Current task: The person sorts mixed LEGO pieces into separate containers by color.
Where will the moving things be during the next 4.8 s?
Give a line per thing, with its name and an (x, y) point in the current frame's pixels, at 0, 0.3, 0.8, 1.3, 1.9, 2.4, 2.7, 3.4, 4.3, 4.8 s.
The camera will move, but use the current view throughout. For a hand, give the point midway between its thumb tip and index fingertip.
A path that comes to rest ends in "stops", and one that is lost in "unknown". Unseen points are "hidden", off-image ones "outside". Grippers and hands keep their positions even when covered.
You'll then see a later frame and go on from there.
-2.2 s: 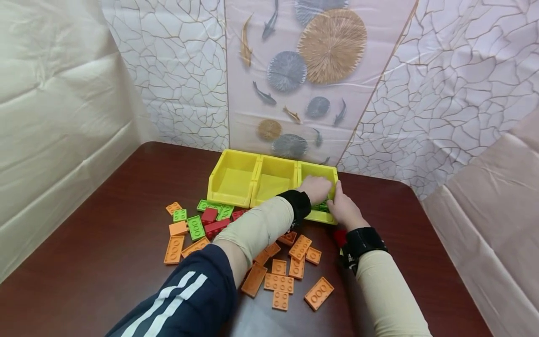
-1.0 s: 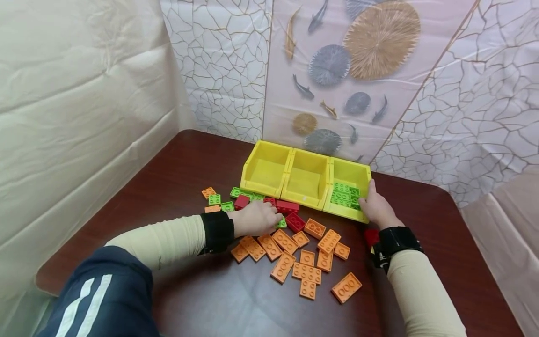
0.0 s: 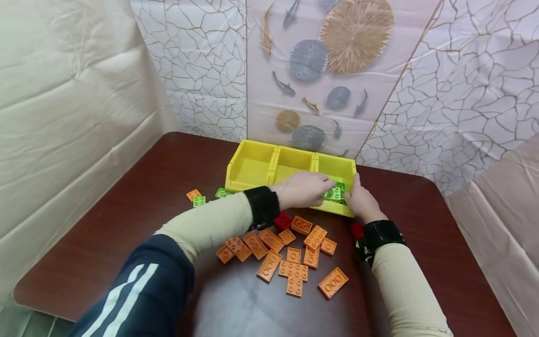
left hand: (330, 193) (342, 188) (333, 192) (329, 193) (252, 188) (216, 198) (212, 201) (288, 192) (356, 190) (357, 196)

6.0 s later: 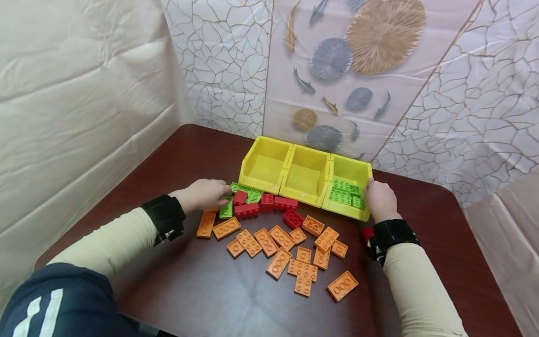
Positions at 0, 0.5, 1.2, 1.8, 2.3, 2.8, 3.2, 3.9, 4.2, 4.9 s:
green 2x4 LEGO plate: (226, 209) (227, 206) (296, 186) (347, 182) (346, 187) (345, 188) (337, 186) stops
left hand: (238, 200) (238, 206) (308, 186) (357, 184) (350, 186) (348, 188) (337, 186) (263, 189) (245, 189) (230, 192)

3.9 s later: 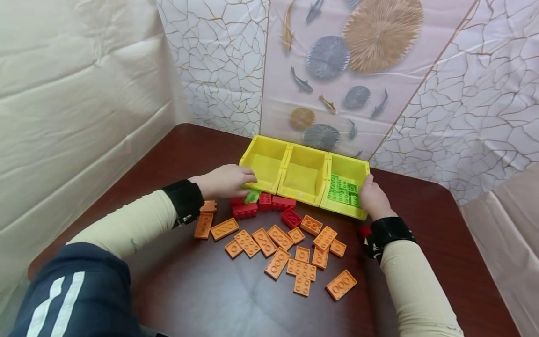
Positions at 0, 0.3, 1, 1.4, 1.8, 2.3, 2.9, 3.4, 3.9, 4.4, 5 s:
green 2x4 LEGO plate: (237, 188) (237, 188) (229, 191) (248, 178) (341, 178) (354, 189) (354, 188) (352, 185) (348, 182) (344, 184) (344, 184)
left hand: (260, 189) (243, 189) (227, 192) (247, 178) (338, 175) (359, 179) (355, 190) (350, 193) (349, 195) (286, 191) (259, 198)

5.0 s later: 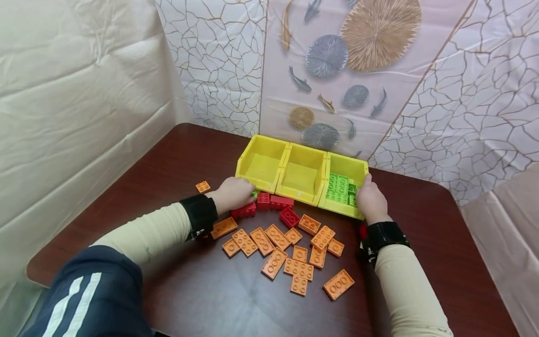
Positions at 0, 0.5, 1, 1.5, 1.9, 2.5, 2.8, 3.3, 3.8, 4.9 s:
green 2x4 LEGO plate: (254, 195) (255, 195) (258, 190) (326, 193) (349, 195) (347, 196) (339, 195) stops
red 2x4 LEGO brick: (363, 231) (363, 231) (363, 231) (363, 231) (363, 231) (363, 231) (363, 231) (360, 242) (343, 239) (299, 186)
left hand: (257, 197) (257, 200) (258, 195) (321, 194) (349, 193) (348, 196) (363, 227) (362, 237) (344, 232) (297, 183)

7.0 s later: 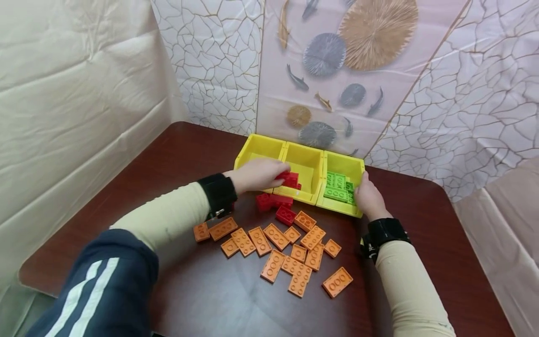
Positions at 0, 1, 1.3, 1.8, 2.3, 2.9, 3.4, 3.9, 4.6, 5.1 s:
red 2x4 LEGO brick: (281, 201) (281, 201) (281, 201) (281, 201) (284, 203) (298, 167) (296, 174) stops
left hand: (290, 179) (297, 178) (298, 179) (285, 197) (280, 202) (296, 165) (302, 164) (298, 170) (294, 173) (271, 198)

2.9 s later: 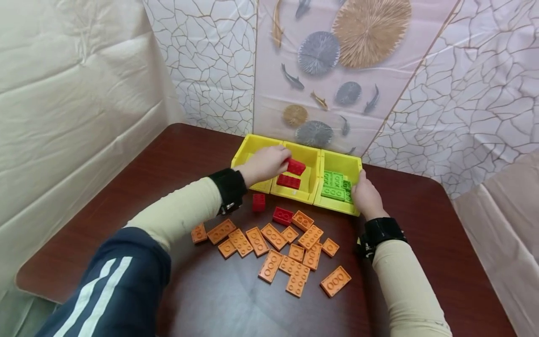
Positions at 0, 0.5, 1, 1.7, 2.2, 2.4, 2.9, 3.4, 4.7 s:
small square red LEGO brick: (259, 202) (259, 202) (259, 202) (259, 202) (260, 200) (262, 203) (294, 184) (306, 182) (306, 188)
left hand: (292, 165) (299, 163) (295, 169) (290, 173) (268, 198) (268, 203) (299, 185) (313, 178) (293, 214)

